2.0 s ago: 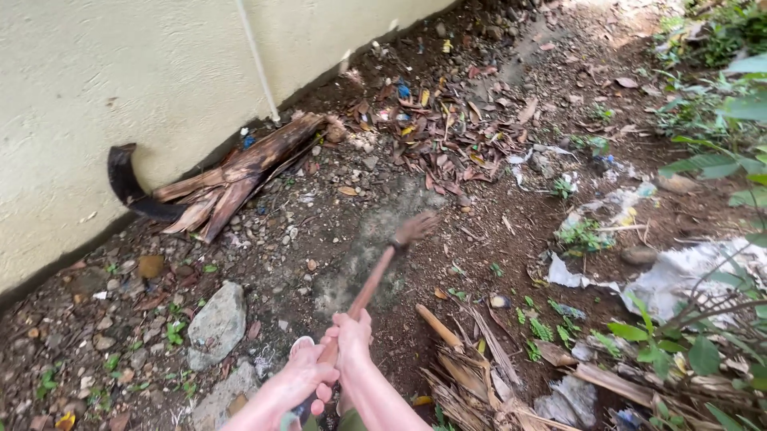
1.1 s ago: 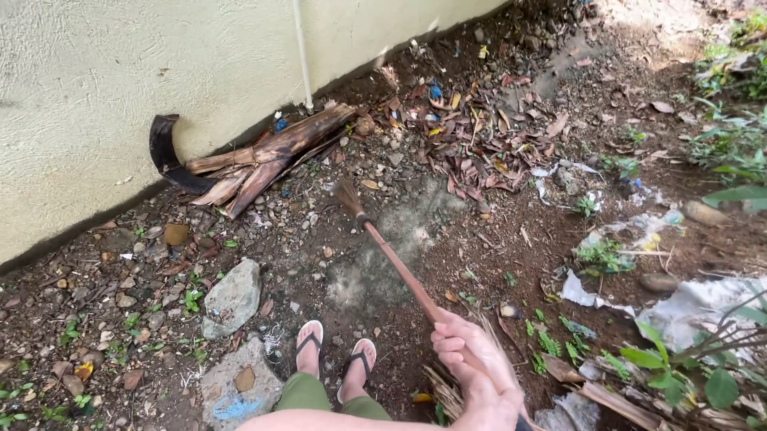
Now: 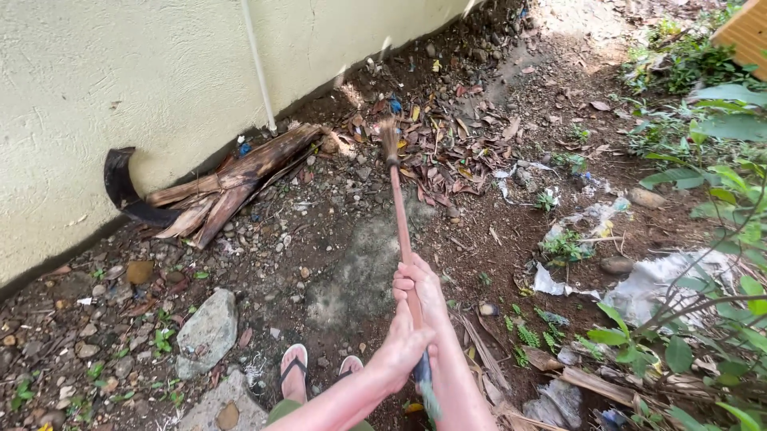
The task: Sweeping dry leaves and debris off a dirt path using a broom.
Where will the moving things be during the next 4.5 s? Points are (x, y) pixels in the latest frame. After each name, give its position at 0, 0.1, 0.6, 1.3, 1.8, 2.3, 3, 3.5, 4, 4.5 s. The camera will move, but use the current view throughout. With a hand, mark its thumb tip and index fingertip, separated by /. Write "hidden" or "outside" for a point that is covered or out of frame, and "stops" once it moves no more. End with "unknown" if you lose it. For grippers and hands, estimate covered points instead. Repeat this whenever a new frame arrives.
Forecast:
wooden-handled stick broom: (403, 230) (412, 222) (406, 251) (435, 240) (442, 249) (431, 229) (395, 128) (448, 95) (447, 120) (458, 77)
left hand: (433, 326)/(408, 285) (434, 332)/(410, 287) (396, 306)/(394, 292) (457, 295)/(447, 287) (485, 306)/(466, 296) (453, 273)/(441, 262) (401, 150)/(395, 148) (448, 141)/(442, 133) (504, 182)/(476, 174) (486, 129)/(459, 126)
right hand: (402, 261)/(407, 258) (405, 262)/(409, 250) (386, 265)/(392, 263) (427, 261)/(430, 267) (450, 269)/(447, 269) (428, 245)/(430, 254) (384, 144)/(388, 151) (436, 115)/(441, 116) (485, 113)/(470, 123) (460, 86)/(459, 87)

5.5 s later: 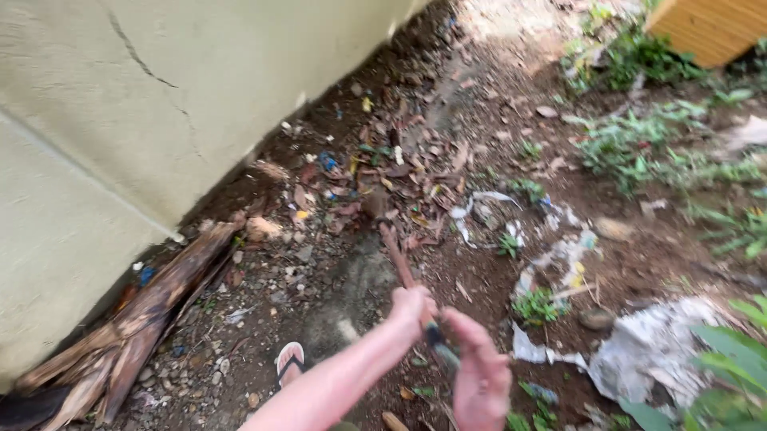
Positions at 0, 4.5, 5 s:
wooden-handled stick broom: (401, 267) (365, 244) (373, 246)
left hand: (428, 293)/(424, 291) (397, 255)/(370, 245) (397, 265)/(367, 256)

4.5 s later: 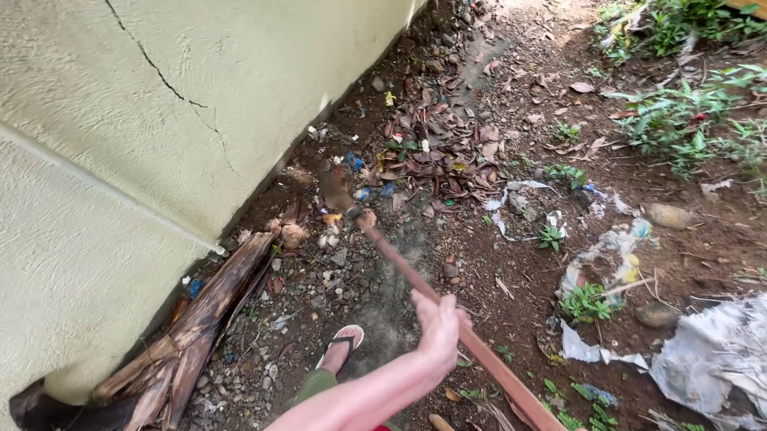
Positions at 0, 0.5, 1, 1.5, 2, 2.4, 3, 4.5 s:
wooden-handled stick broom: (416, 281) (422, 277) (442, 290) (450, 298) (443, 262) (442, 246) (456, 253) (468, 300)
left hand: (454, 294)/(421, 279) (450, 299)/(414, 287) (471, 308)/(449, 301) (492, 313)/(451, 300) (469, 276)/(445, 258) (463, 265)/(437, 252) (471, 278)/(458, 271) (493, 319)/(484, 316)

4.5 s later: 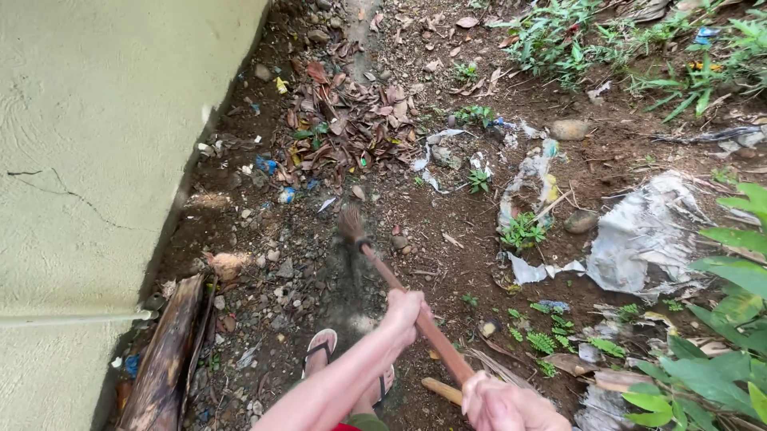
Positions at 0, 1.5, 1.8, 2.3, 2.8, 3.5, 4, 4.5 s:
wooden-handled stick broom: (392, 283) (398, 251) (388, 211) (370, 237) (375, 267) (397, 357) outside outside
left hand: (425, 287)/(418, 286) (434, 259)/(404, 255) (420, 229)/(409, 226) (408, 258)/(397, 252) (410, 277)/(403, 275) (433, 386)/(394, 364) outside (417, 417)/(402, 411)
right hand: (488, 396)/(481, 421) (563, 341)/(547, 361) (472, 315)/(463, 343) (455, 292)/(443, 325) (498, 325)/(483, 360) unknown

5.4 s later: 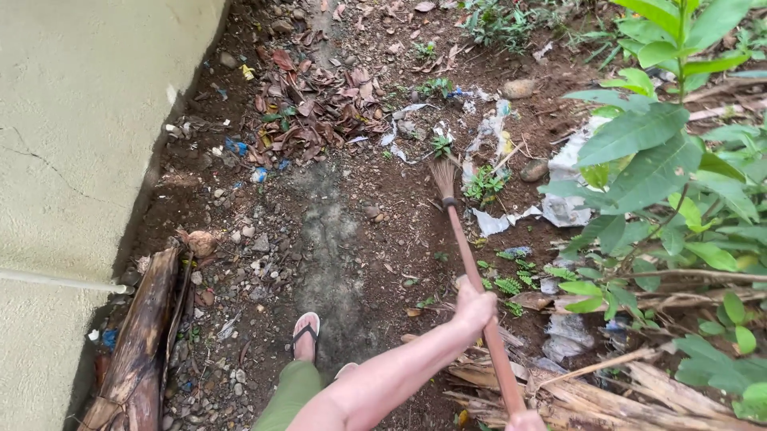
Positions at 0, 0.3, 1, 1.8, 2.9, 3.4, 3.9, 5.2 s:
wooden-handled stick broom: (471, 269) (370, 256) (318, 271) (327, 284) (370, 253) (282, 272) (305, 267) (271, 185)
left hand: (486, 298)/(470, 277) (390, 280)/(380, 272) (349, 285)/(333, 277) (351, 300)/(346, 301) (387, 294)/(379, 283) (316, 311)/(299, 297) (327, 308)/(315, 295) (315, 217)/(288, 213)

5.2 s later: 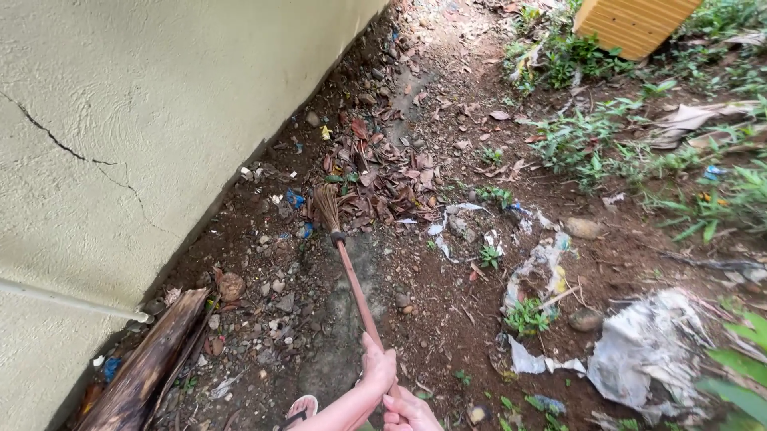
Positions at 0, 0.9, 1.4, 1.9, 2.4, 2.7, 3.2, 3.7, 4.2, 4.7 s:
wooden-handled stick broom: (360, 299) (411, 249) (428, 205) (396, 232) (384, 237) (404, 202) (431, 213) (437, 200) (456, 220) (442, 216)
left hand: (392, 346)/(364, 328) (447, 293)/(420, 281) (439, 236)/(430, 230) (428, 265)/(404, 258) (425, 266)/(395, 261) (431, 238)/(405, 234) (428, 247)/(422, 242) (440, 230)/(435, 228) (462, 267)/(446, 249) (442, 249)/(438, 243)
right hand: (388, 395)/(381, 381) (462, 315)/(451, 315) (443, 248)/(438, 248) (442, 280)/(433, 281) (440, 294)/(430, 292) (444, 250)/(434, 255) (426, 240)/(425, 244) (439, 227)/(442, 229) (448, 298)/(450, 291) (438, 254)/(439, 257)

